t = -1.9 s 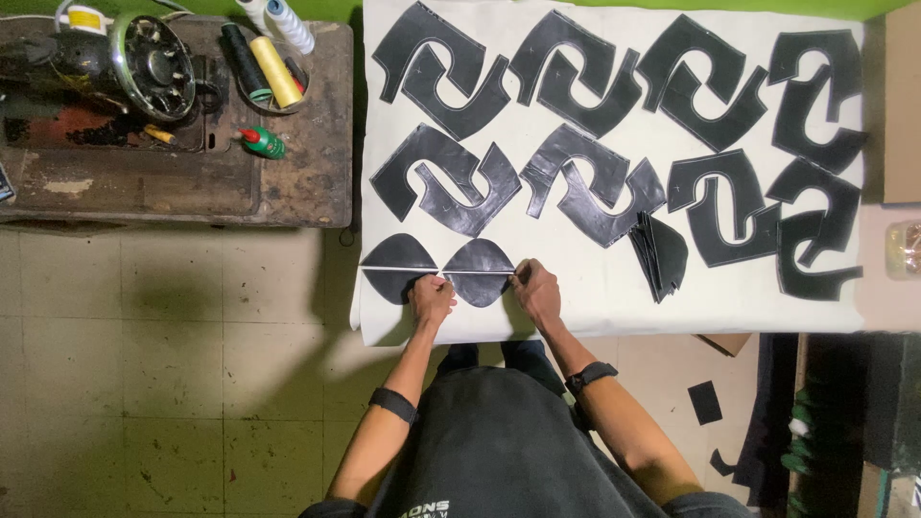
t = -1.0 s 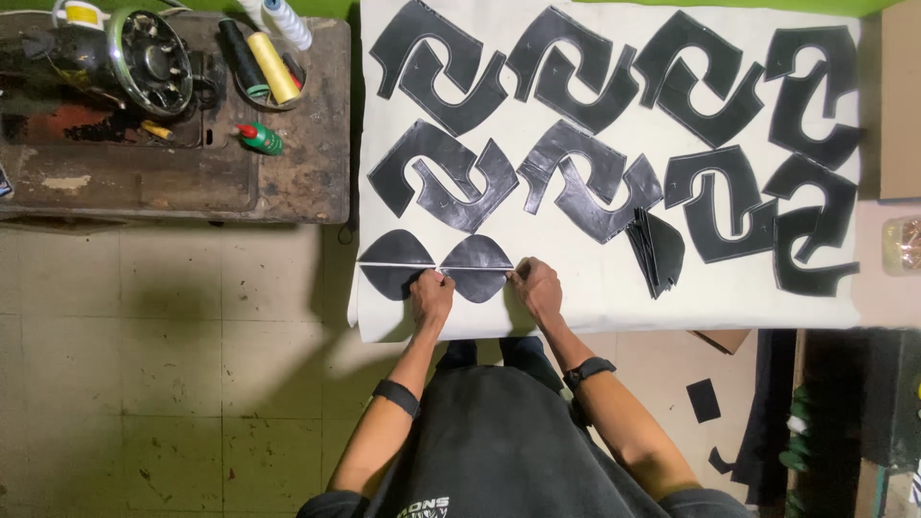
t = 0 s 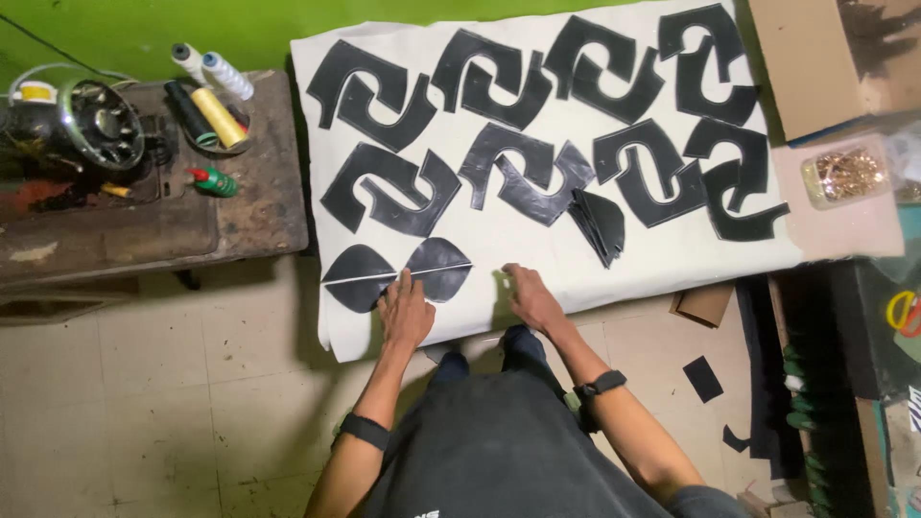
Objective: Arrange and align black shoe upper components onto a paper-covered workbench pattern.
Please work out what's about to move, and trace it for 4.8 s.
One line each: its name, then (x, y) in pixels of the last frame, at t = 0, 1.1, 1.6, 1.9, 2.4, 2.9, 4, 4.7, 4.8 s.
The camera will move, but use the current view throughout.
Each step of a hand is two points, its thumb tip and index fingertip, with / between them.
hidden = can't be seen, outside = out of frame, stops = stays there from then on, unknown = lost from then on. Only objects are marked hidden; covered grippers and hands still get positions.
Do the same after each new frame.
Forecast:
black half-oval leather piece: hidden hidden hidden (631, 177) (626, 189) (590, 216) (549, 228) (512, 240) (505, 239)
stack of black leather pieces: (599, 226) (604, 201) (619, 191) (644, 199) (659, 199) (620, 181) (603, 200) stops
left hand: (427, 308)/(419, 281) (599, 222)/(593, 212) (618, 213)/(607, 210) (612, 197)/(603, 197) (602, 195)/(591, 181) (575, 223)/(577, 209) (545, 250)/(533, 235) (478, 261)/(479, 253) (474, 260)/(474, 256)
right hand: (512, 301)/(505, 271) (624, 231)/(637, 201) (655, 206)/(656, 195) (679, 192)/(674, 181) (675, 189)/(671, 169) (623, 187)/(629, 150) (575, 243)/(572, 225) (542, 242)/(543, 238) (534, 241)/(536, 236)

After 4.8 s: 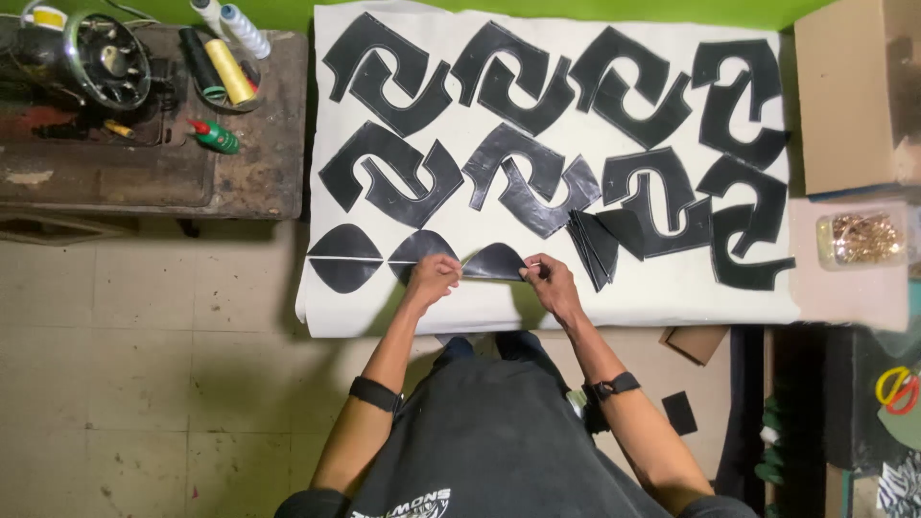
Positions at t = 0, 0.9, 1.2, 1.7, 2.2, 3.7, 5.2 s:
black half-oval leather piece: (494, 262) (485, 252) (488, 251) (487, 251) (489, 247) (484, 272) (487, 242)
stack of black leather pieces: (594, 248) (594, 248) (594, 248) (594, 248) (594, 248) (594, 248) (579, 234)
left hand: (458, 276)/(459, 271) (452, 260)/(451, 253) (455, 260)/(448, 252) (455, 259)/(447, 253) (457, 254)/(452, 246) (454, 312)/(465, 282) (597, 278)/(597, 262)
right hand: (522, 270)/(526, 265) (516, 258)/(520, 254) (519, 258)/(521, 255) (518, 256)/(521, 254) (518, 254)/(521, 243) (502, 324)/(500, 285) (615, 263)/(632, 239)

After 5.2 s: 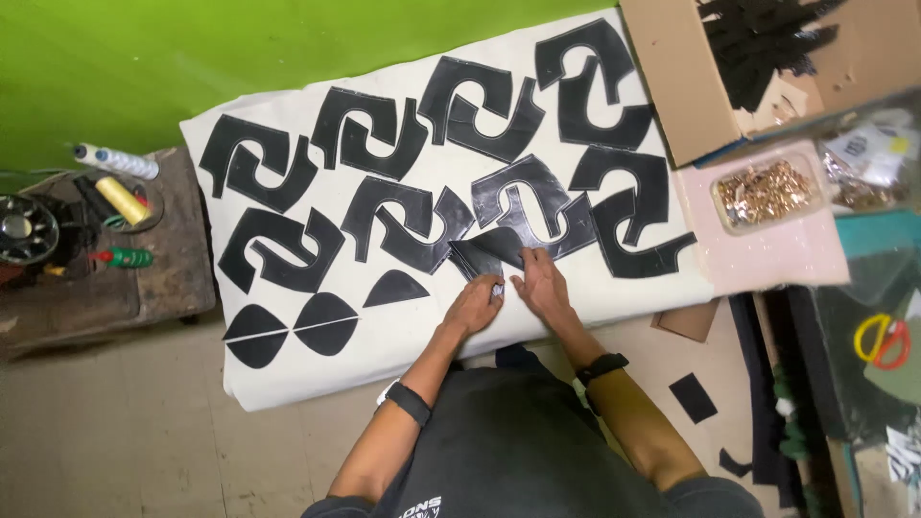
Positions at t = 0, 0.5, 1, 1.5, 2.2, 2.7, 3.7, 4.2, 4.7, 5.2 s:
black half-oval leather piece: hidden hidden (473, 253) (466, 344) (453, 337) (451, 328) (448, 326) (445, 327) (441, 325) (447, 330)
stack of black leather pieces: (482, 258) (488, 246) (503, 279) stops
left hand: (501, 297)/(500, 281) (500, 256)/(496, 249) (467, 271)/(466, 271) (427, 378)/(426, 362) (390, 357)/(388, 346) (387, 335)/(381, 332) (385, 323)/(372, 322) (382, 325)/(371, 325) (377, 326)/(365, 326) (395, 371)/(397, 348)
right hand: (515, 278)/(523, 251) (533, 234)/(531, 222) (479, 299)/(477, 283) (438, 356)/(445, 354) (442, 346)/(446, 344) (442, 321)/(447, 316) (433, 312)/(441, 307) (429, 314)/(438, 305) (421, 315)/(434, 300) (432, 357)/(430, 332)

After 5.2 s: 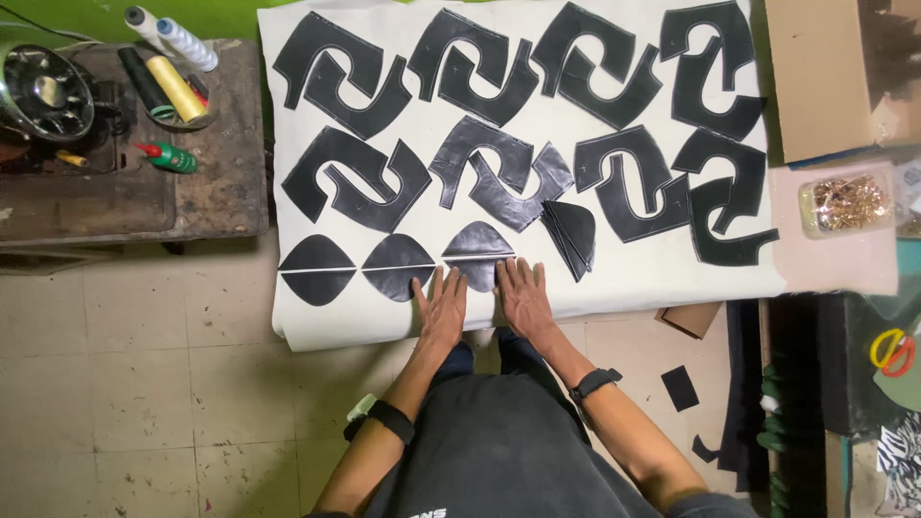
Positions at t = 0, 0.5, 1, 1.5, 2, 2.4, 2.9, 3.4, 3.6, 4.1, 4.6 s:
black half-oval leather piece: (479, 273) (479, 270) (475, 265) (468, 256) stops
black half-oval leather piece: hidden hidden hidden hidden hidden hidden hidden hidden hidden (675, 188) (619, 220)
stack of black leather pieces: (570, 236) (570, 236) (570, 236) (570, 236) (571, 225) (576, 213) (591, 206) (657, 187) (664, 181) (678, 175) (651, 209)
left hand: (456, 300)/(460, 276) (453, 322)/(465, 281) (457, 330)/(458, 286) (490, 322)/(485, 301) (573, 262)/(562, 249) (597, 220)/(572, 204) (612, 205)/(593, 181) (670, 200)/(650, 169) (666, 204)/(642, 166) (658, 214)/(654, 195) (596, 223)/(584, 217)
right hand: (500, 289)/(502, 263) (483, 329)/(489, 287) (483, 335)/(483, 292) (541, 323)/(545, 293) (616, 261)/(622, 243) (622, 209)/(634, 190) (621, 215)/(631, 194) (682, 192)/(700, 184) (678, 196)/(699, 186) (685, 206)/(704, 188) (643, 228)/(642, 205)

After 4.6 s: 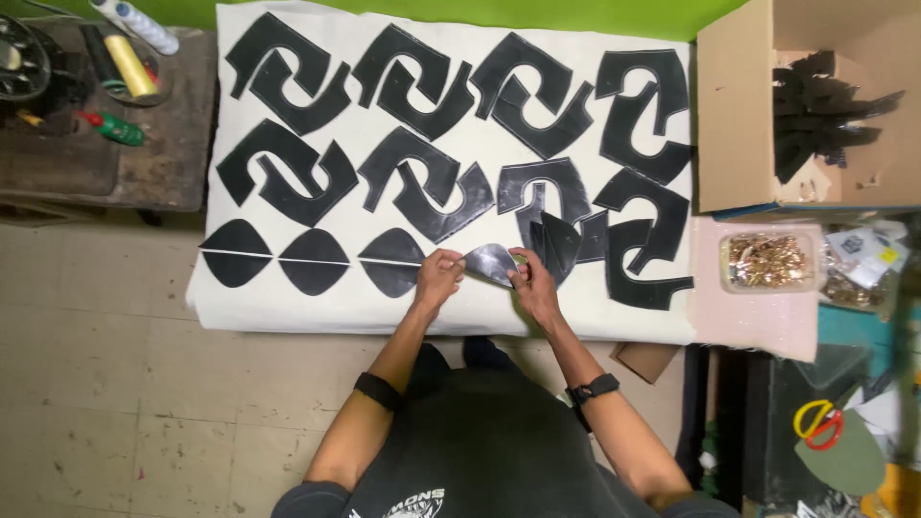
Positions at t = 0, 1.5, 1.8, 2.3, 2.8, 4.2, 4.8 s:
black half-oval leather piece: (489, 265) (411, 262) (413, 262) (417, 262) stops
left hand: (466, 265)/(459, 257) (382, 269)/(385, 268) (385, 273)/(380, 263) (386, 272)/(383, 263) (386, 273)/(386, 265) (425, 322)/(417, 272) (409, 285)/(410, 258)
right hand: (510, 276)/(512, 254) (430, 284)/(431, 251) (431, 284)/(431, 251) (438, 283)/(437, 251) (437, 285)/(437, 252) (441, 312)/(440, 277) (465, 302)/(452, 265)

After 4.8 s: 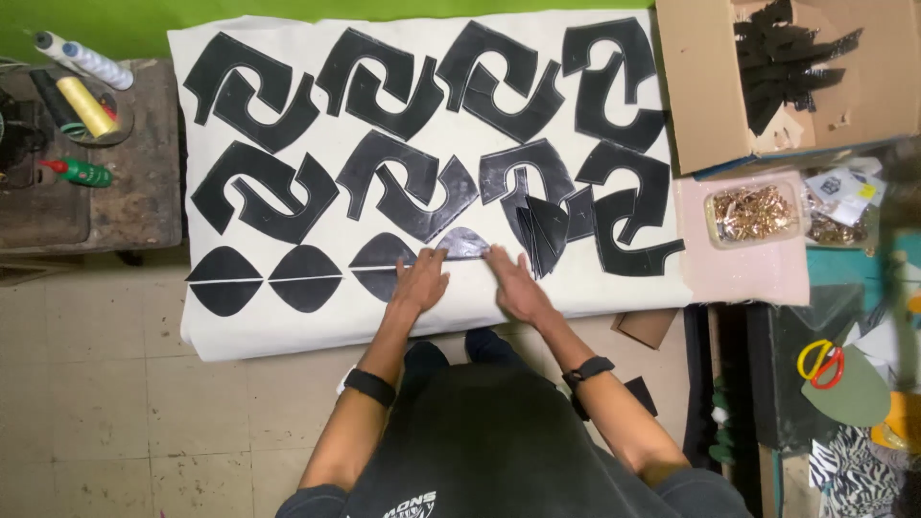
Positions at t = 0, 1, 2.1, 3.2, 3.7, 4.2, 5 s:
black half-oval leather piece: hidden (546, 234) (444, 320) (458, 311) (464, 275) stops
left hand: (449, 278)/(444, 251) (537, 267)/(538, 248) (431, 315)/(428, 308) (437, 314)/(432, 310) (440, 275)/(439, 276) (442, 265)/(439, 271) (442, 268)/(435, 273)
right hand: (508, 286)/(489, 251) (548, 265)/(566, 250) (455, 316)/(467, 290) (484, 310)/(488, 302) (491, 269)/(498, 263) (490, 262)/(500, 256) (488, 261)/(498, 255)

